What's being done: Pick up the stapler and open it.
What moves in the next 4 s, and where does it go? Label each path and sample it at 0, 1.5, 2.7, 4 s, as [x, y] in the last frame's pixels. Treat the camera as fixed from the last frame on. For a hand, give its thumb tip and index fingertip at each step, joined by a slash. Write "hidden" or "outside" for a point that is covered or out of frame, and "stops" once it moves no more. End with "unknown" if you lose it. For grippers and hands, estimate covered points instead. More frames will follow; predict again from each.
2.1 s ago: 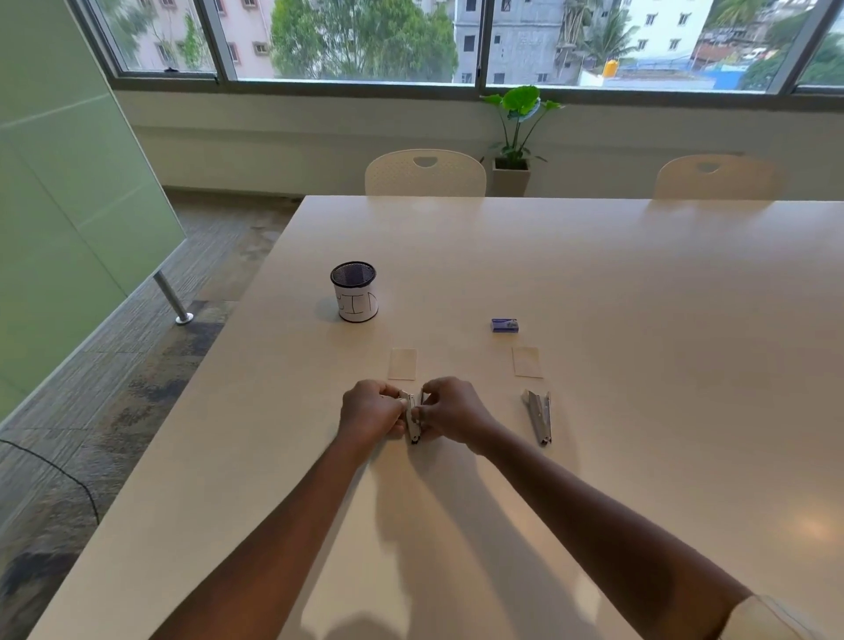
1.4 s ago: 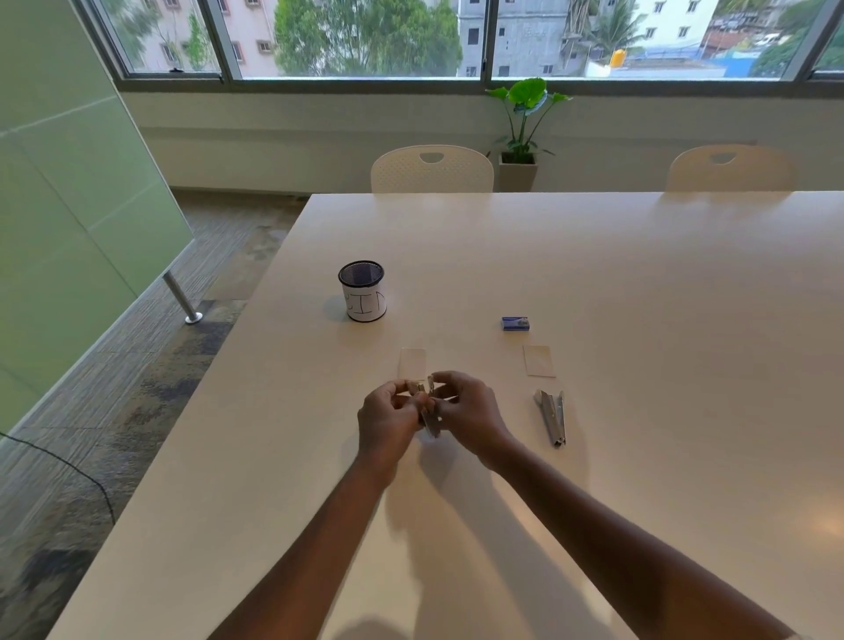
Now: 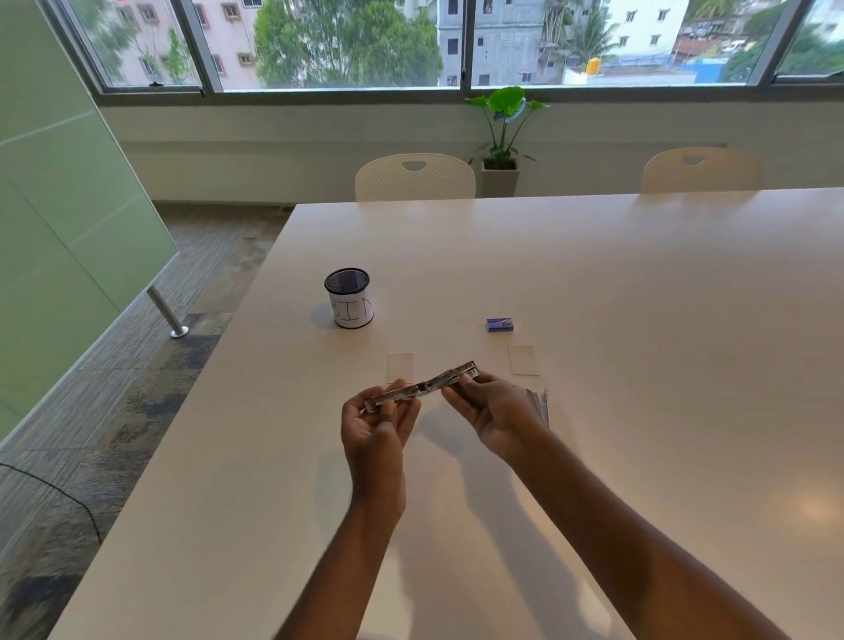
silver metal stapler: [422, 388] [433, 433] [425, 439] [411, 434]
left hand: [393, 409]/[384, 392] [427, 410]/[446, 408] [420, 408]/[441, 412] [405, 402]/[427, 404]
right hand: [461, 384]/[456, 378] [447, 386]/[436, 370] [448, 404]/[430, 394] [430, 414]/[416, 394]

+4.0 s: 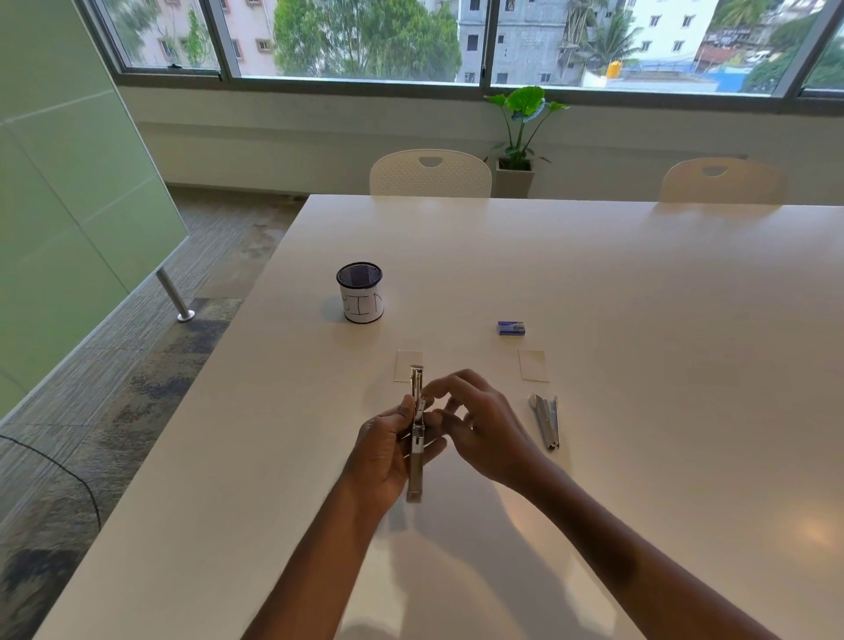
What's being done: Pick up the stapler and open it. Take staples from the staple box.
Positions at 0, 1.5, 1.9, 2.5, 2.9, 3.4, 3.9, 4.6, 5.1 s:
left hand: [414, 401]/[436, 404] [404, 447]/[397, 420] [428, 370]/[416, 366] [504, 330]/[496, 314] [513, 330]/[505, 310] [503, 329]/[505, 319] stops
right hand: [439, 415]/[426, 394] [445, 437]/[445, 414] [500, 382]/[505, 367] [535, 334]/[539, 318] [526, 336]/[526, 323] [533, 335]/[530, 327] [532, 329]/[531, 319] [540, 330]/[533, 327] [528, 320]/[535, 327]

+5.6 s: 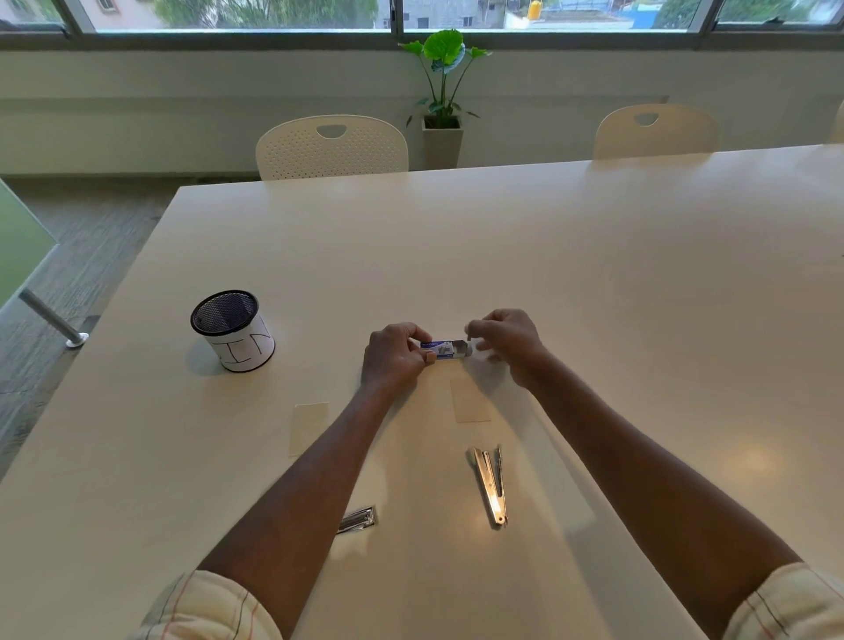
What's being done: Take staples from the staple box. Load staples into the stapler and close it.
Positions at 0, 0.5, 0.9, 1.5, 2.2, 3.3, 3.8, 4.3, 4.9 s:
silver metal stapler: [355, 521] [355, 521] [355, 521] [355, 521] [355, 521] [355, 521] [355, 521] [323, 513] [323, 514]
small strip of staples: hidden hidden hidden hidden hidden [366, 439] [332, 493] [329, 527] hidden
left hand: [430, 358]/[427, 343] [430, 355]/[427, 342] [428, 354]/[427, 341] [432, 353]/[429, 339] [435, 344]/[432, 331] [355, 441]/[360, 440] [297, 487]/[305, 485] [316, 547]/[309, 509] [321, 540]/[314, 524]
right hand: [469, 334]/[477, 340] [472, 350]/[472, 351] [460, 347]/[467, 351] [460, 351]/[466, 353] [456, 343]/[459, 345] [372, 442]/[370, 435] [343, 497]/[335, 484] [340, 529]/[336, 513] [338, 524]/[334, 516]

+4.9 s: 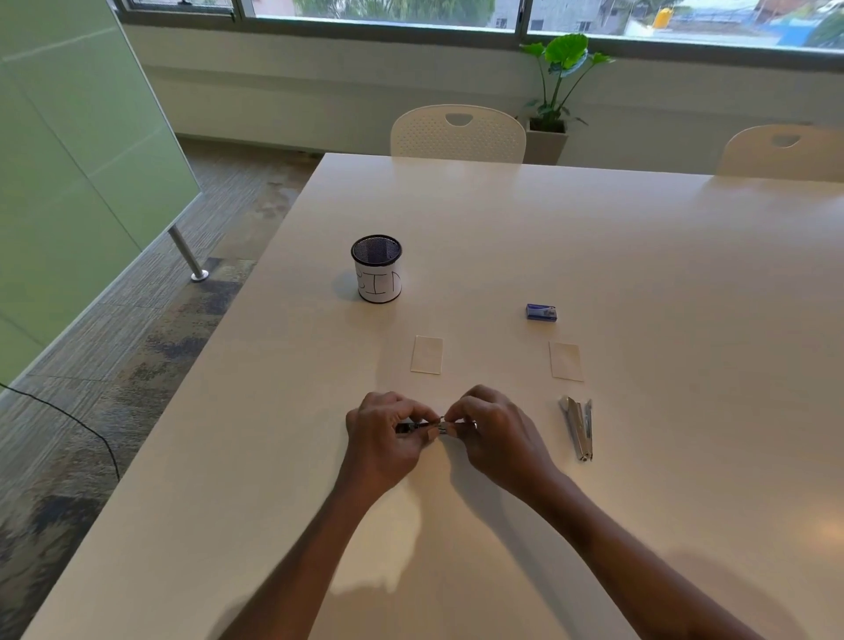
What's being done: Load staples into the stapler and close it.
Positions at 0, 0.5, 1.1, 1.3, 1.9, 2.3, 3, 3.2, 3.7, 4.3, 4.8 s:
silver metal stapler: [425, 426] [426, 425] [443, 428] [445, 429] [446, 435] [450, 436] [454, 455] [463, 453] [482, 443] [475, 433] [482, 435]
left hand: [438, 431]/[435, 417] [437, 432]/[434, 417] [436, 428]/[446, 413] [443, 430]/[453, 410] [442, 445]/[455, 431] [445, 452]/[463, 431] [454, 467]/[448, 453] [472, 466]/[465, 452] [488, 445]/[491, 424] [505, 438]/[502, 425] [482, 429]/[490, 417]
right hand: [452, 423]/[449, 417] [443, 430]/[444, 414] [465, 450]/[468, 422] [465, 453]/[471, 424] [469, 463]/[476, 434] [476, 462]/[483, 431] [498, 460]/[507, 421] [496, 461]/[507, 418] [476, 465]/[473, 430] [481, 453]/[462, 435] [477, 449]/[465, 436]

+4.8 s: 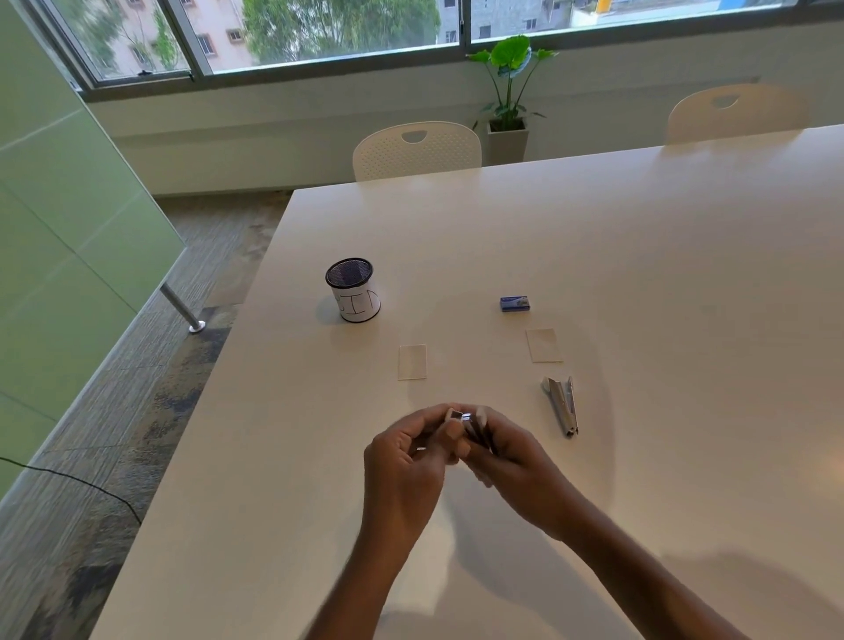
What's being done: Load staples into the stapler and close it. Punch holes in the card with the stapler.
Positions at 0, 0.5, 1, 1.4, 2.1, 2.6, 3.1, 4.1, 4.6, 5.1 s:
silver metal stapler: [471, 428] [481, 417] [463, 372] [447, 354] [433, 345] [441, 342] [454, 363] [472, 363] stops
small beige card: [411, 363] [411, 363] [411, 363] [411, 363] [408, 361] [410, 357] [414, 376] [428, 381] stops
left hand: [459, 419]/[462, 406] [474, 424]/[469, 416] [389, 377]/[389, 370] [402, 366]/[401, 336] [403, 364]/[402, 339] [395, 356]/[387, 332] [408, 388]/[405, 359] [415, 377]/[420, 370] [415, 379]/[417, 368] [422, 382]/[420, 366]
right hand: [459, 439]/[448, 429] [447, 440]/[453, 419] [438, 380]/[435, 376] [429, 365]/[431, 351] [414, 358]/[419, 357] [419, 358]/[421, 345] [430, 376]/[429, 360] [439, 374]/[441, 368] stops

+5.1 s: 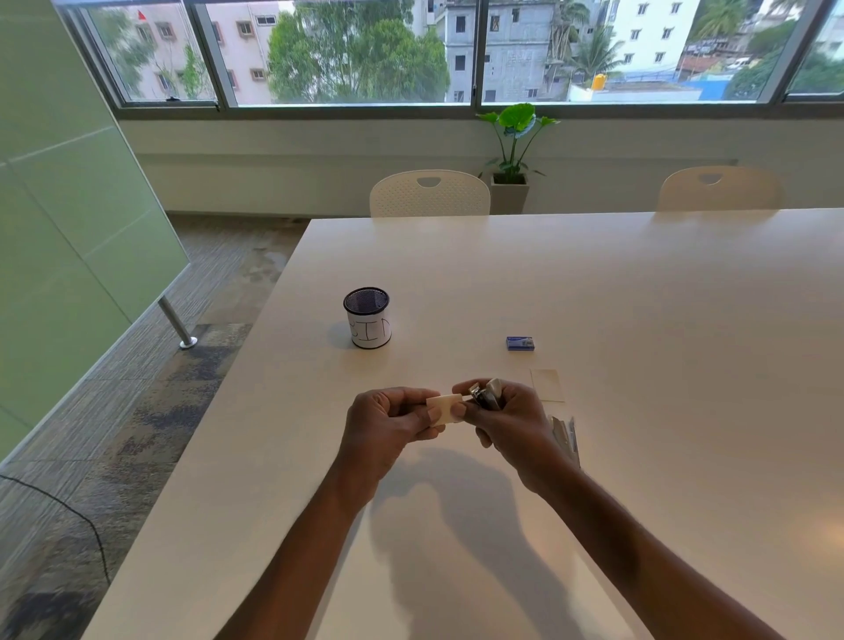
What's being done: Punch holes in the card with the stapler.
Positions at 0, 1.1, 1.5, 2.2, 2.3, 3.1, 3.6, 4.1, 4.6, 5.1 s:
silver metal stapler: [485, 396] [488, 393] [492, 393] [493, 415] [487, 417] [462, 416] [463, 413] [461, 414] [464, 411] [468, 415]
small beige card: [444, 409] [453, 416] [455, 417] [439, 391] [439, 390] [454, 389] [451, 389] [447, 388] [452, 387] [444, 381]
left hand: [440, 408]/[438, 392] [443, 402]/[444, 397] [444, 404]/[445, 395] [423, 399]/[420, 388] [422, 398]/[419, 387] [438, 398]/[436, 389] [437, 396]/[432, 388] [457, 395]/[441, 376] [451, 397]/[441, 379] [425, 385]/[423, 383]
right hand: [457, 407]/[458, 397] [461, 404]/[459, 410] [464, 404]/[464, 408] [474, 392]/[471, 392] [467, 403]/[468, 394] [455, 400]/[444, 387] [462, 394]/[444, 391] [459, 390]/[440, 387] [464, 389]/[447, 387] [477, 385]/[446, 394]

